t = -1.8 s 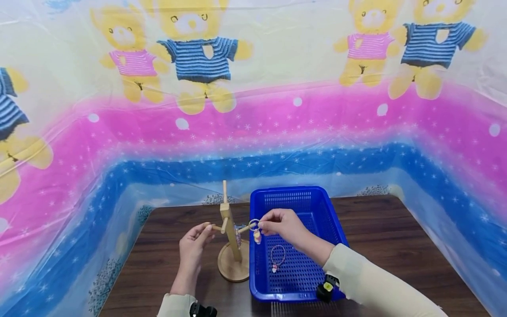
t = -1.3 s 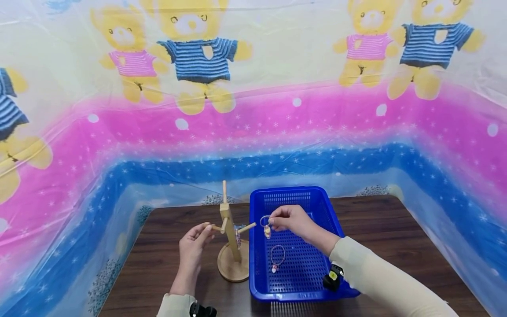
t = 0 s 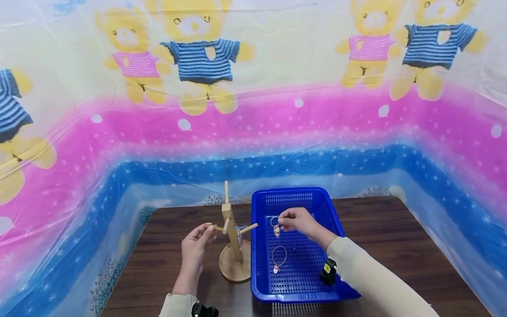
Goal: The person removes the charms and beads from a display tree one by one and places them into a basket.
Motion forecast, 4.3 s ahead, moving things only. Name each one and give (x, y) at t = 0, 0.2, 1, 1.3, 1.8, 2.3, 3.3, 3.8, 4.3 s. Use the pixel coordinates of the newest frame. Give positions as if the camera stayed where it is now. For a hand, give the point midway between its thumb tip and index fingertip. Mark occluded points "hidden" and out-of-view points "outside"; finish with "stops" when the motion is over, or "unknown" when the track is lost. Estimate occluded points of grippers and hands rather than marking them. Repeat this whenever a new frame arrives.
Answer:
cream charm keychain with white ring: (276, 228) (278, 231) (283, 237) (285, 240) (287, 242) (289, 241) (287, 236) (287, 239) (288, 241)
right hand: (273, 217) (274, 221) (279, 228) (281, 230) (284, 232) (285, 231) (283, 225) (283, 227) (284, 230)

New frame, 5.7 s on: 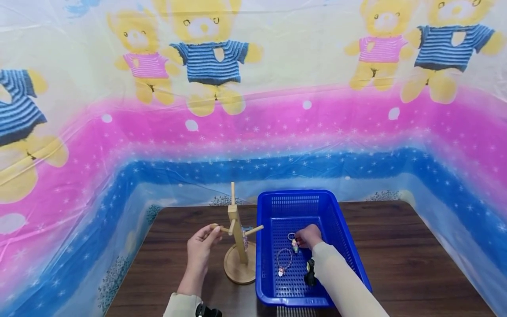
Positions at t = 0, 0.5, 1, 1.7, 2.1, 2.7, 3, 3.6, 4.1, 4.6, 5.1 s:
left hand: (217, 223) (217, 223) (218, 223) (218, 223) (218, 224) (218, 223) (218, 222) (219, 219) (218, 216) (221, 212) (231, 209)
right hand: (290, 233) (290, 232) (285, 225) (276, 222) (265, 222) (256, 222) (256, 224) (255, 229) (253, 234) (247, 240) (240, 245)

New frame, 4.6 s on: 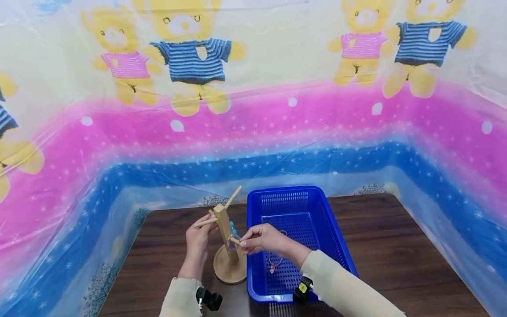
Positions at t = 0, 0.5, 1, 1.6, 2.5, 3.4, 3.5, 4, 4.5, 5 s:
left hand: (210, 212) (220, 209) (224, 211) (205, 209) (199, 207) stops
right hand: (237, 239) (230, 245) (225, 248) (225, 248) (225, 247) (232, 234) (234, 233) (237, 232) (233, 235) (231, 238)

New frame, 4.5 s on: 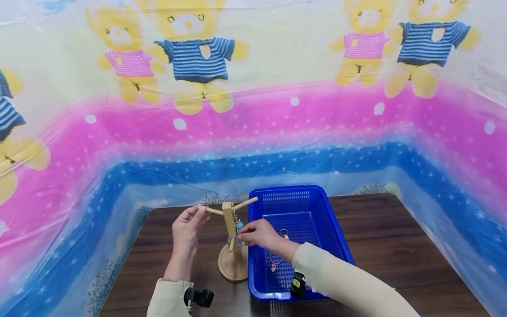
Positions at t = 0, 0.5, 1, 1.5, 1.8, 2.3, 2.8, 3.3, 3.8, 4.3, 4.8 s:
translucent purple bead bracelet: (235, 242) (235, 242) (235, 245) (234, 249) (234, 250) (234, 252) (233, 254) (234, 255) (234, 257) (237, 261) (251, 257)
right hand: (234, 233) (232, 236) (232, 238) (232, 240) (232, 243) (231, 242) (230, 243) (230, 245) (229, 247) (233, 250) (245, 247)

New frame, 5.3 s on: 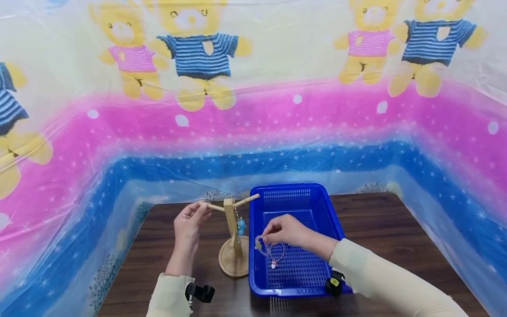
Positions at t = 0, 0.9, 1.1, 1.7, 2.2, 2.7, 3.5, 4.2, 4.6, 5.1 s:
translucent purple bead bracelet: (261, 247) (274, 230) (275, 229) (273, 231) (272, 231) (271, 231) (276, 228) stops
right hand: (259, 235) (269, 218) (270, 218) (268, 221) (267, 221) (266, 221) (276, 219) (279, 222) (280, 223) (281, 225)

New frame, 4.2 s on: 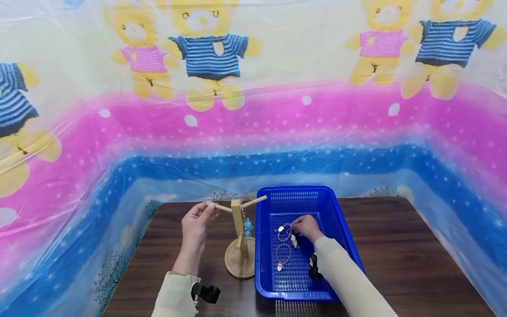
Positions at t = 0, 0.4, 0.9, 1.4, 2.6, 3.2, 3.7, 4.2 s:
right hand: (286, 223) (287, 225) (288, 227) (288, 228) (279, 215) (266, 202) (260, 198) (258, 196)

